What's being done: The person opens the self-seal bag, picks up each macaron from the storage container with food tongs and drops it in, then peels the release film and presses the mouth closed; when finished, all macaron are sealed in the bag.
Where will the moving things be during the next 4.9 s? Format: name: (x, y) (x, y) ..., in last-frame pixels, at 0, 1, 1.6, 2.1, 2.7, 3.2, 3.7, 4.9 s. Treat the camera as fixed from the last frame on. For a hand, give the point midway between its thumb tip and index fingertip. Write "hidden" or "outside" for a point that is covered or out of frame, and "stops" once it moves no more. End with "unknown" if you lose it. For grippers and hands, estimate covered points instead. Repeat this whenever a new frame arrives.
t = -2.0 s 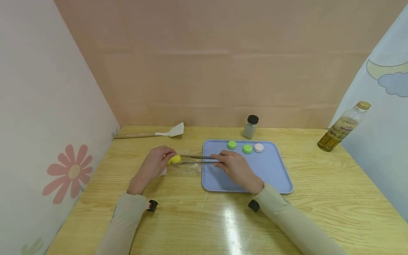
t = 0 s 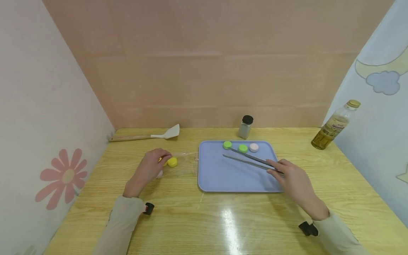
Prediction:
metal food tongs: (255, 161) (251, 156) (248, 157) (238, 163) (218, 167) (205, 169) (199, 168) (216, 168)
green macaron: (228, 145) (225, 145) (222, 147) (208, 157) (188, 165) (176, 169) (169, 170) (169, 171)
right hand: (271, 169) (264, 163) (261, 163) (252, 170) (232, 171) (219, 171) (210, 170) (234, 171)

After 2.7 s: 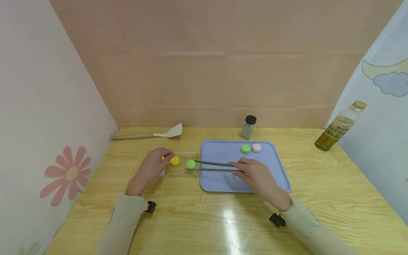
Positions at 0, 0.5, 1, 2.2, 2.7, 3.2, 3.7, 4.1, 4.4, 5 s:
metal food tongs: (221, 167) (208, 168) (201, 168) (219, 168) (253, 168) (276, 171) (276, 167) (271, 163) (270, 162) (265, 161)
green macaron: (191, 164) (178, 169) (171, 169) stops
right hand: (234, 171) (221, 171) (212, 170) (236, 172) (272, 177) (298, 182) (294, 179) (287, 173) (286, 171) (282, 173)

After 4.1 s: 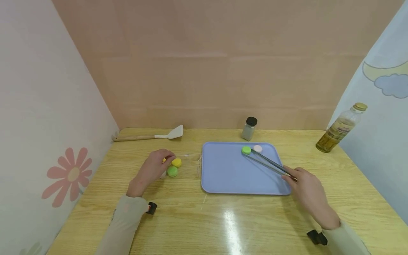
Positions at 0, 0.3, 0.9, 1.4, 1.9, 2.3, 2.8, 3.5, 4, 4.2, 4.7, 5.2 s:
metal food tongs: (272, 164) (271, 163) (265, 163) (244, 170) (229, 169) (217, 167) (212, 165) (213, 167) (233, 169) (245, 170) (273, 174) (289, 176)
green macaron: (246, 150) (246, 150) (239, 151) (215, 162) (199, 162) (189, 162) (185, 161) stops
right hand: (288, 174) (287, 173) (283, 174) (261, 178) (243, 173) (231, 171) (226, 170) (230, 171) (251, 175) (262, 179) (292, 185) (307, 187)

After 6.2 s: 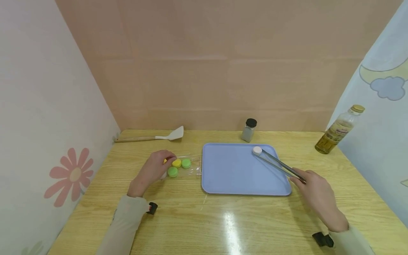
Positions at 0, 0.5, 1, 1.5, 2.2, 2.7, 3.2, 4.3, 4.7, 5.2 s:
metal food tongs: (280, 165) (280, 163) (268, 162) (244, 170) (219, 171) (210, 172) (210, 173) (244, 170) (264, 170) (292, 169)
pale pink macaron: (257, 150) (256, 150) (242, 150) (214, 162) (192, 168) (183, 171) stops
right hand: (296, 177) (297, 173) (287, 173) (260, 176) (235, 176) (226, 176) (225, 177) (262, 178) (283, 181) (313, 181)

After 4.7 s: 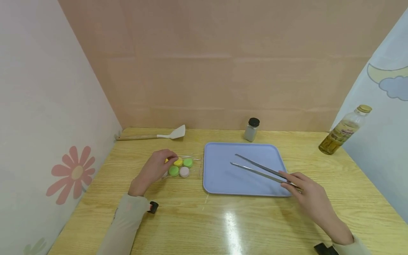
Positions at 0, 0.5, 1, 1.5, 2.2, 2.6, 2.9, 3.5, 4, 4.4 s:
metal food tongs: (266, 172) (296, 171) (320, 176) (331, 179) (325, 181) (327, 184) (335, 190) stops
right hand: (286, 183) (316, 183) (343, 188) (351, 192) (348, 199) (349, 200) (339, 189) (278, 188) (233, 200) (210, 201)

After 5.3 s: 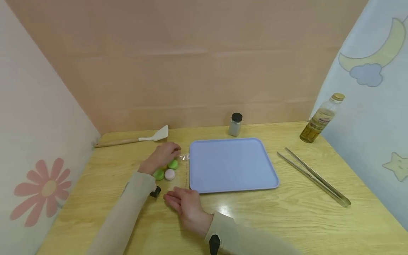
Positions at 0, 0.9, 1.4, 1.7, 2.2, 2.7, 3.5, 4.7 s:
clear self-seal bag: (172, 171) (169, 170) (169, 172) (182, 172) (201, 177) (216, 190) (221, 196) (223, 192)
yellow macaron: hidden (161, 167) (161, 167) (172, 174) (193, 185) (207, 199) (210, 204) (211, 202)
green macaron: (159, 175) (158, 177) (167, 179) (181, 178) (204, 185) (218, 197) (226, 208) (225, 207)
green macaron: (173, 164) (170, 164) (169, 162) (174, 166) (194, 177) (208, 190) (222, 202) (222, 199)
pale pink macaron: (170, 174) (168, 174) (172, 172) (185, 171) (209, 177) (224, 188) (236, 201) (236, 206)
left hand: (182, 152) (176, 154) (169, 148) (168, 150) (178, 165) (189, 182) (198, 193) (208, 182)
right hand: (175, 191) (172, 188) (178, 188) (198, 185) (232, 174) (250, 180) (251, 187) (255, 185)

